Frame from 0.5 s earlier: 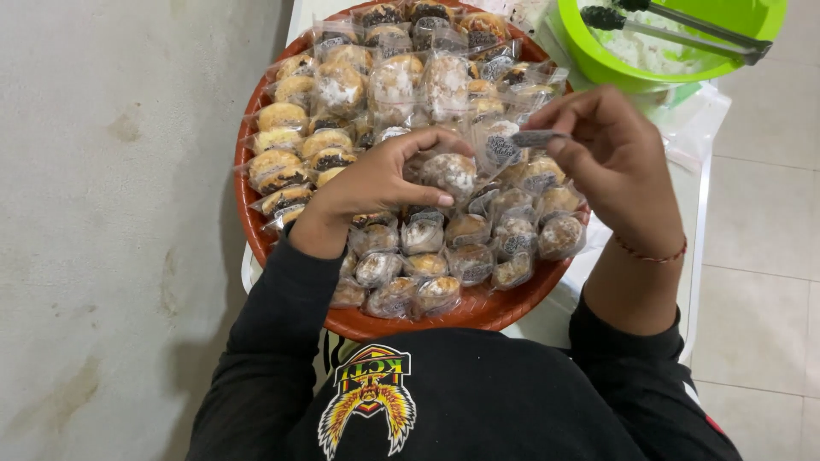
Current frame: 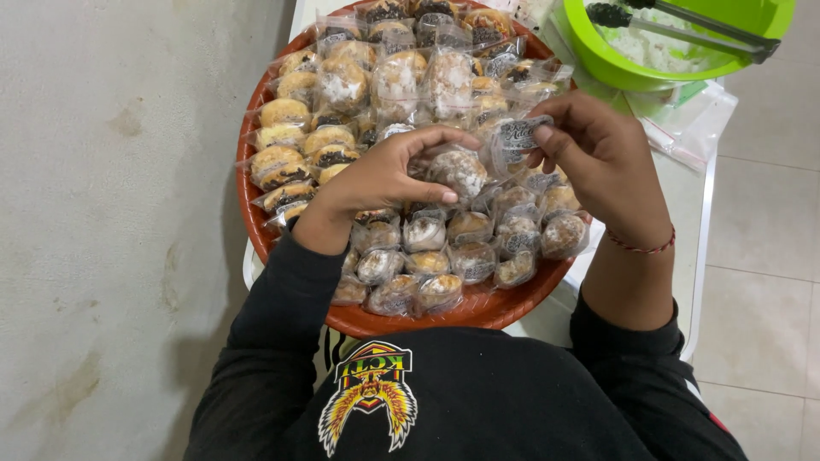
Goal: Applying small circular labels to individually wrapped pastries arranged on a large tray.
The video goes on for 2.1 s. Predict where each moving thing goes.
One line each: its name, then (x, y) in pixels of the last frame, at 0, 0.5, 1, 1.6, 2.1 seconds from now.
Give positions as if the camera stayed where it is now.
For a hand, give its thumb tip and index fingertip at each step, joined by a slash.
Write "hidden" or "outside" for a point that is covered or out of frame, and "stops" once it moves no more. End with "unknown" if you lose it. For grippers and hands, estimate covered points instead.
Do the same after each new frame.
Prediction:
wrapped sugar-dusted pastry: (455, 173) (455, 170) (450, 161) (445, 156) (443, 152)
small round black-and-white label: (521, 134) (525, 152) (503, 144) (491, 144) (471, 158)
left hand: (455, 198)/(477, 148) (455, 192)/(474, 143) (453, 186)/(468, 134) (456, 194)/(467, 131) (456, 188)/(460, 122)
right hand: (539, 131)/(528, 125) (542, 139)/(533, 136) (515, 137)/(516, 128) (512, 140)/(513, 122) (503, 139)/(500, 140)

